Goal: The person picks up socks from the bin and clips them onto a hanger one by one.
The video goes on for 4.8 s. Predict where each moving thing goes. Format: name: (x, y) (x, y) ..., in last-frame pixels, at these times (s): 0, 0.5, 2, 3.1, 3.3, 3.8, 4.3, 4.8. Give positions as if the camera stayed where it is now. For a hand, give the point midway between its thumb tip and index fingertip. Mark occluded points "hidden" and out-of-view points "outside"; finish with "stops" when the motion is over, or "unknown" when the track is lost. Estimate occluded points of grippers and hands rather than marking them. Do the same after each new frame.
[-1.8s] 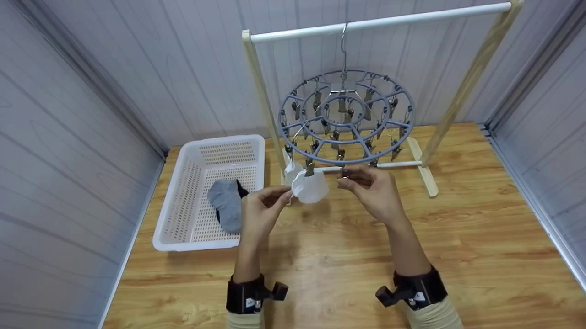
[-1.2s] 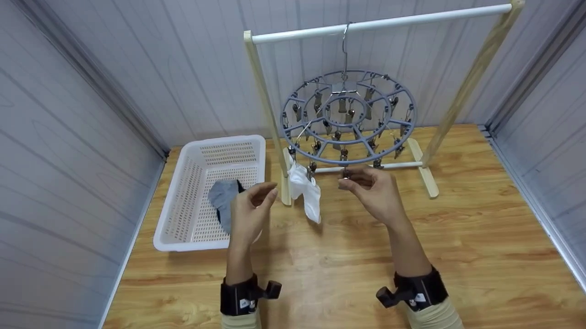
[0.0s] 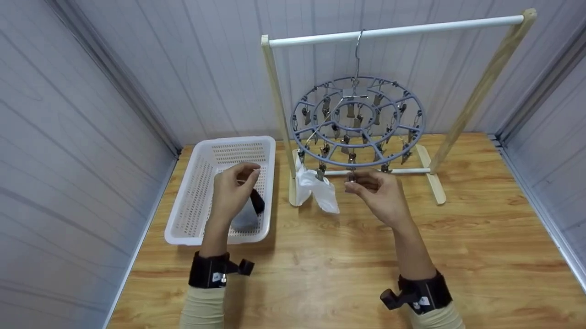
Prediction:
left hand: (256, 168) (243, 162) (220, 179) (222, 184) (222, 184) stops

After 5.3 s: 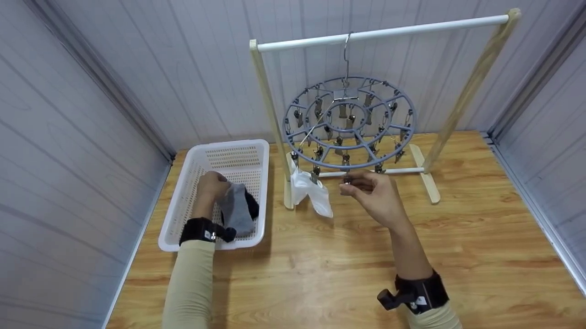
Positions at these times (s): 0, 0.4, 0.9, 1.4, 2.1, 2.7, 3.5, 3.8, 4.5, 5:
gray sock: (236, 208) (237, 209) (236, 208) (236, 206) (235, 205) (236, 199) (242, 196) (244, 196) (267, 209) (293, 215)
left hand: (223, 182) (224, 184) (222, 184) (221, 180) (223, 175) (222, 170) (226, 174) (230, 174) (253, 184) (281, 192)

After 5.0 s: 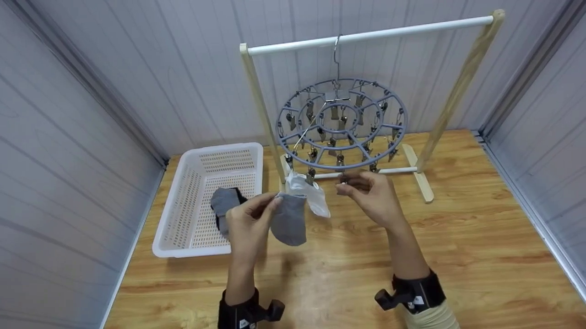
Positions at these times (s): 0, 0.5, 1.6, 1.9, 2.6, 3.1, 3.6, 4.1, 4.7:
gray sock: (289, 218) (300, 214) (311, 216) (315, 217) (318, 217) (317, 217) (314, 217) stops
left hand: (276, 195) (290, 193) (304, 196) (306, 197) (308, 198) (308, 198) (306, 197) stops
right hand: (336, 180) (337, 180) (331, 185) (331, 185) (330, 184) (326, 187) (322, 190) (320, 190) (319, 185)

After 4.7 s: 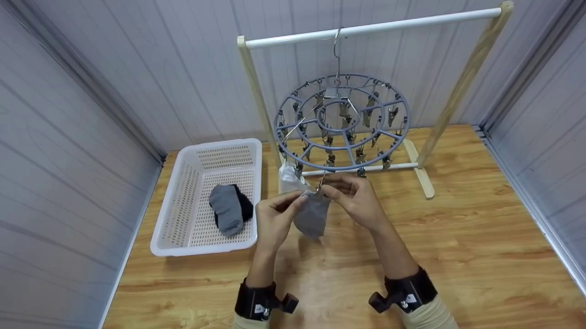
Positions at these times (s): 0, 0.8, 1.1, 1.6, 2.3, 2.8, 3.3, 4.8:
gray sock: (312, 214) (296, 210) (293, 209) (292, 208) (296, 210) (295, 211) (299, 203) (322, 196)
left hand: (302, 193) (285, 188) (281, 187) (280, 187) (283, 189) (282, 189) (283, 190) (252, 185)
right hand: (320, 183) (338, 183) (343, 182) (342, 178) (340, 175) (335, 179) stops

